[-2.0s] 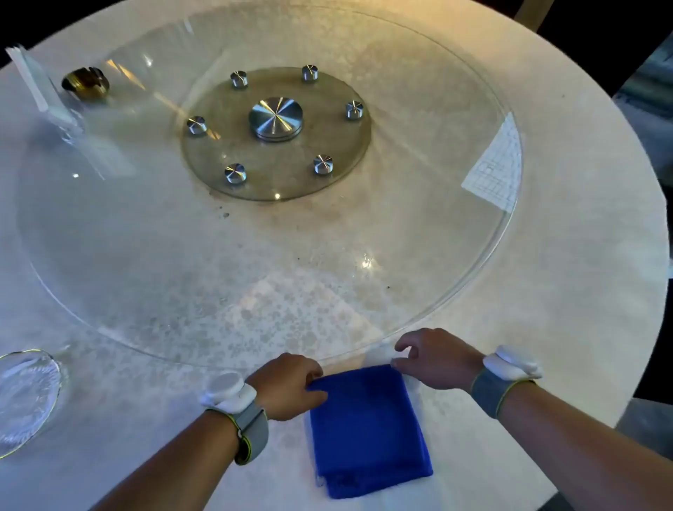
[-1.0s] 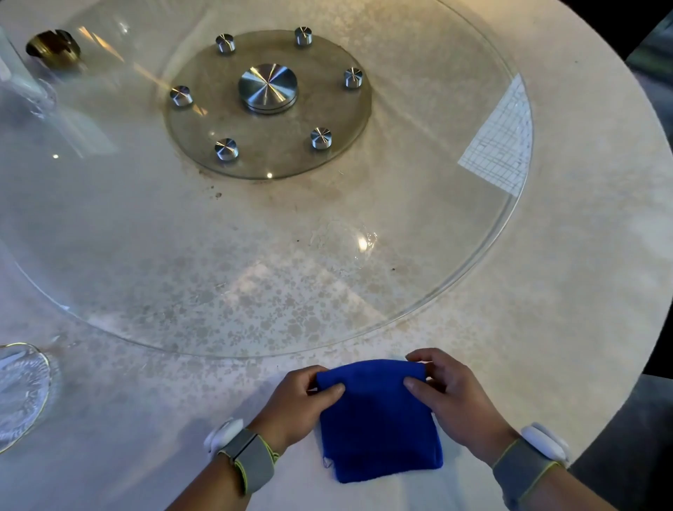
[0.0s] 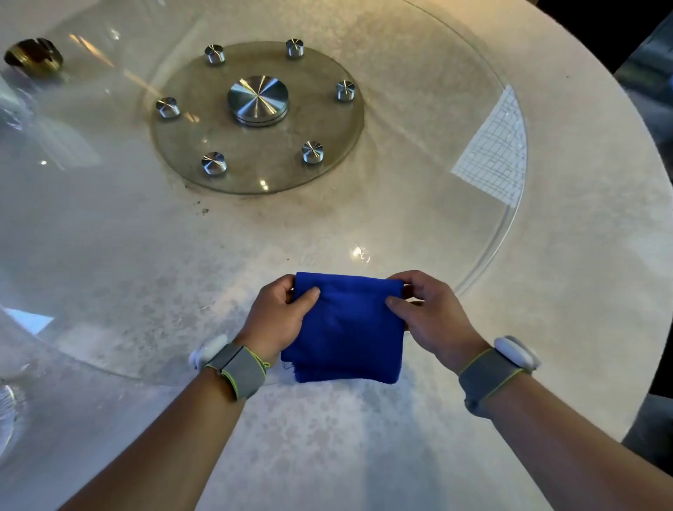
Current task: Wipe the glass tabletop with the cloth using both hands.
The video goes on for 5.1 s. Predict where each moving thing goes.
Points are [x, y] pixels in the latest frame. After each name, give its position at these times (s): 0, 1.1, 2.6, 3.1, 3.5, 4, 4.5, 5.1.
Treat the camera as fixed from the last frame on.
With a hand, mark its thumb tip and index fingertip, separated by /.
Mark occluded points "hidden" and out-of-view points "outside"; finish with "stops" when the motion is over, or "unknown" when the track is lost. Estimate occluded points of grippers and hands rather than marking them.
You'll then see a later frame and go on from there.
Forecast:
blue folded cloth: [346, 328] [339, 301] [336, 225] [314, 165] [287, 227] [284, 299] [332, 289] [188, 295]
round glass turntable: [259, 113] [259, 113] [259, 113] [259, 109] [250, 109] [238, 110] [232, 118] [225, 126]
left hand: [316, 288]/[319, 285] [311, 354]/[299, 312] [330, 220]/[327, 200] [309, 161]/[307, 137] [282, 226]/[275, 204] [283, 298]/[274, 269] [328, 288]/[321, 258] [184, 291]/[174, 269]
right hand: [390, 297]/[385, 286] [319, 313]/[327, 282] [338, 218]/[344, 195] [317, 157]/[320, 134] [290, 223]/[292, 197] [288, 293]/[286, 263] [333, 285]/[335, 254] [192, 285]/[192, 260]

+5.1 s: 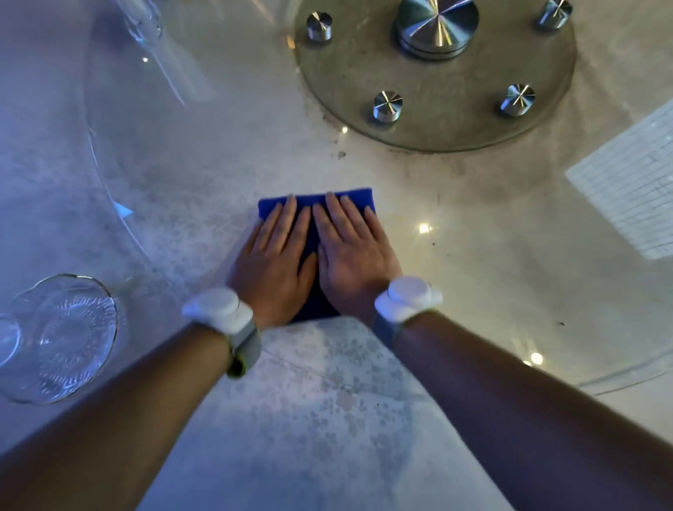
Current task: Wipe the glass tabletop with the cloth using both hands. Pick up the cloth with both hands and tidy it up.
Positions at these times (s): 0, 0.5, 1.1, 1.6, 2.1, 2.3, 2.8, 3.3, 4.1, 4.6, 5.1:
blue folded cloth: [317, 256] [363, 298] [422, 204] [435, 184] [441, 349] [451, 303] [510, 136] [514, 185] [502, 336] [488, 337] [525, 381]
round glass turntable: [436, 38] [441, 25] [454, 23] [459, 23] [490, 12] [494, 13] [455, 29] [470, 25] [462, 30] stops
left hand: [311, 249]/[299, 217] [360, 295]/[348, 253] [416, 199]/[410, 166] [432, 177]/[425, 141] [432, 349]/[432, 309] [445, 293]/[446, 257] [509, 120]/[514, 87] [512, 173]/[518, 135] [505, 303]/[504, 250] [453, 307]/[428, 284] [476, 357]/[469, 355]
right hand: [322, 245]/[322, 212] [371, 290]/[373, 250] [430, 193]/[436, 163] [444, 173]/[451, 141] [444, 342]/[452, 301] [456, 298]/[462, 255] [523, 122]/[529, 93] [525, 176]/[531, 144] [520, 334]/[541, 283] [538, 337]/[545, 345] [577, 386]/[591, 388]

